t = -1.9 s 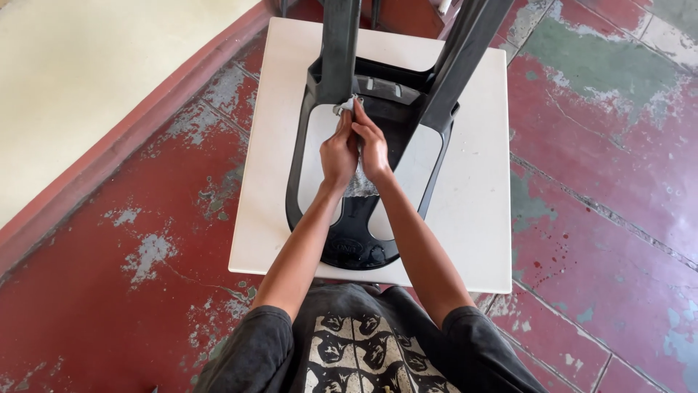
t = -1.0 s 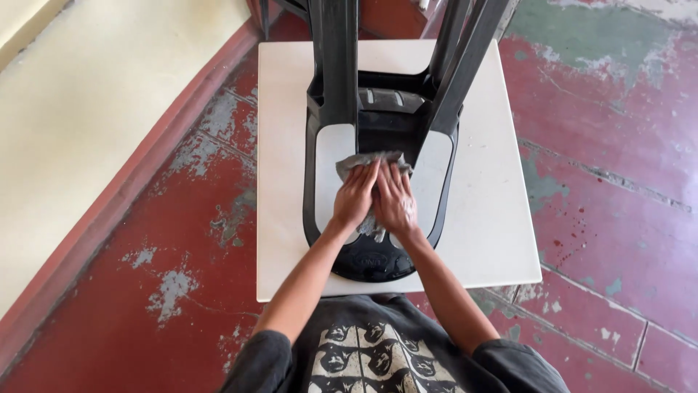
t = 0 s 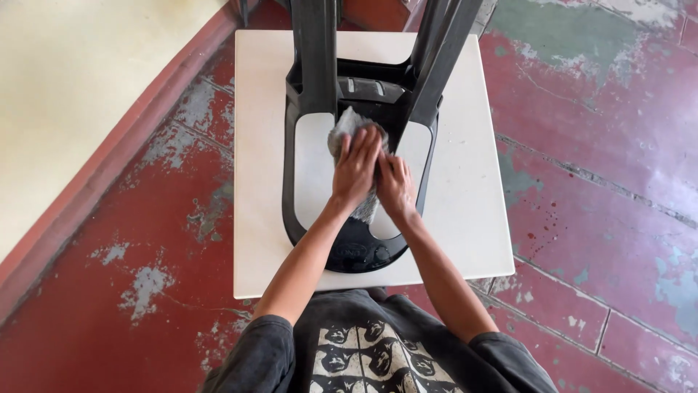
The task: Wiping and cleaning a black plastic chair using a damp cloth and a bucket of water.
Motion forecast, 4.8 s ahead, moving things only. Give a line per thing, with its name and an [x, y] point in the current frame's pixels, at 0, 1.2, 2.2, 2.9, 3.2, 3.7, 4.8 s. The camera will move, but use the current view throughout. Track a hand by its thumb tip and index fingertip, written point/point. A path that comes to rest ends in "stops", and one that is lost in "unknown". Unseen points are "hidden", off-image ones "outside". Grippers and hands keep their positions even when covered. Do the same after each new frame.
grey damp cloth: [356, 151] [374, 154] [377, 222] [353, 250] [336, 260] [375, 265] [397, 267]
left hand: [373, 160]/[372, 134] [392, 168]/[395, 144] [367, 238]/[370, 216] [331, 271]/[344, 256] [317, 280]/[315, 258] [368, 278]/[377, 256] [377, 284]/[380, 278]
right hand: [378, 172]/[379, 152] [398, 168]/[400, 159] [389, 244]/[372, 219] [359, 275]/[345, 260] [323, 279]/[310, 262] [383, 279]/[382, 258] [391, 287]/[385, 278]

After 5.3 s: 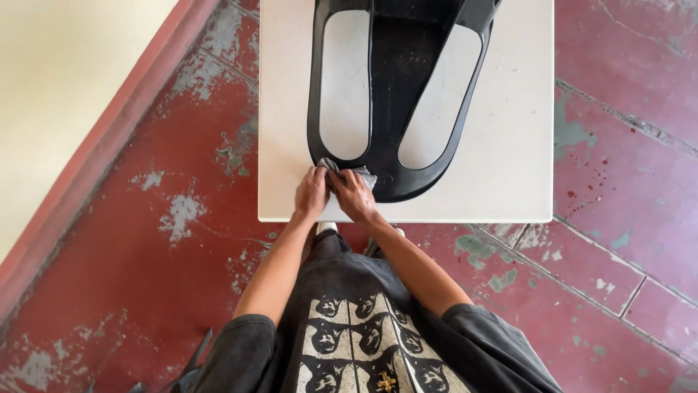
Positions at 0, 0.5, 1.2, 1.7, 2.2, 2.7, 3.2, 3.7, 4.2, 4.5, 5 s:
grey damp cloth: [344, 175] [426, 194] [401, 192] [395, 198] [341, 170] [324, 167] [392, 173] [405, 180] [419, 185] [455, 90] [451, 69]
left hand: [323, 180]/[323, 168] [415, 198]/[420, 188] [391, 202]/[390, 189] [374, 205]/[376, 193] [332, 183]/[335, 161] [317, 181]/[308, 151] [383, 182]/[385, 169] [401, 182]/[398, 180] [412, 191]/[410, 181] [456, 104]/[445, 90] [451, 81]/[443, 74]
right hand: [336, 189]/[329, 172] [426, 212]/[427, 192] [400, 213]/[397, 192] [387, 212]/[388, 191] [343, 189]/[337, 169] [325, 192]/[315, 167] [404, 184]/[398, 165] [404, 190]/[406, 176] [417, 195]/[417, 180] [461, 103]/[461, 88] [454, 76]/[458, 70]

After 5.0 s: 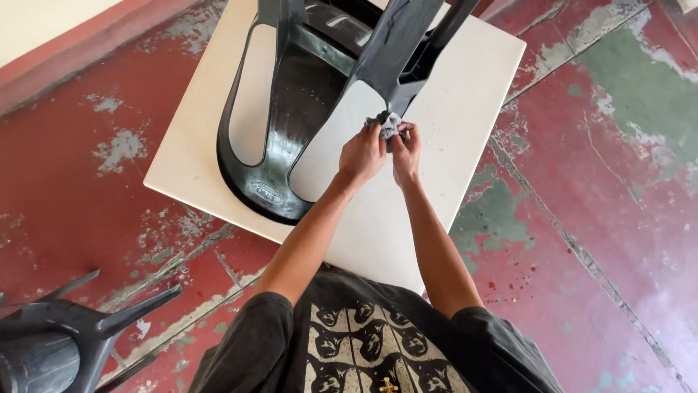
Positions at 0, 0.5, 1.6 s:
grey damp cloth: [388, 126] [377, 166] [376, 139]
left hand: [382, 138]/[377, 129] [368, 172]/[368, 162] [351, 162]/[351, 157]
right hand: [393, 133]/[398, 128] [380, 176]/[385, 166] [383, 142]/[393, 134]

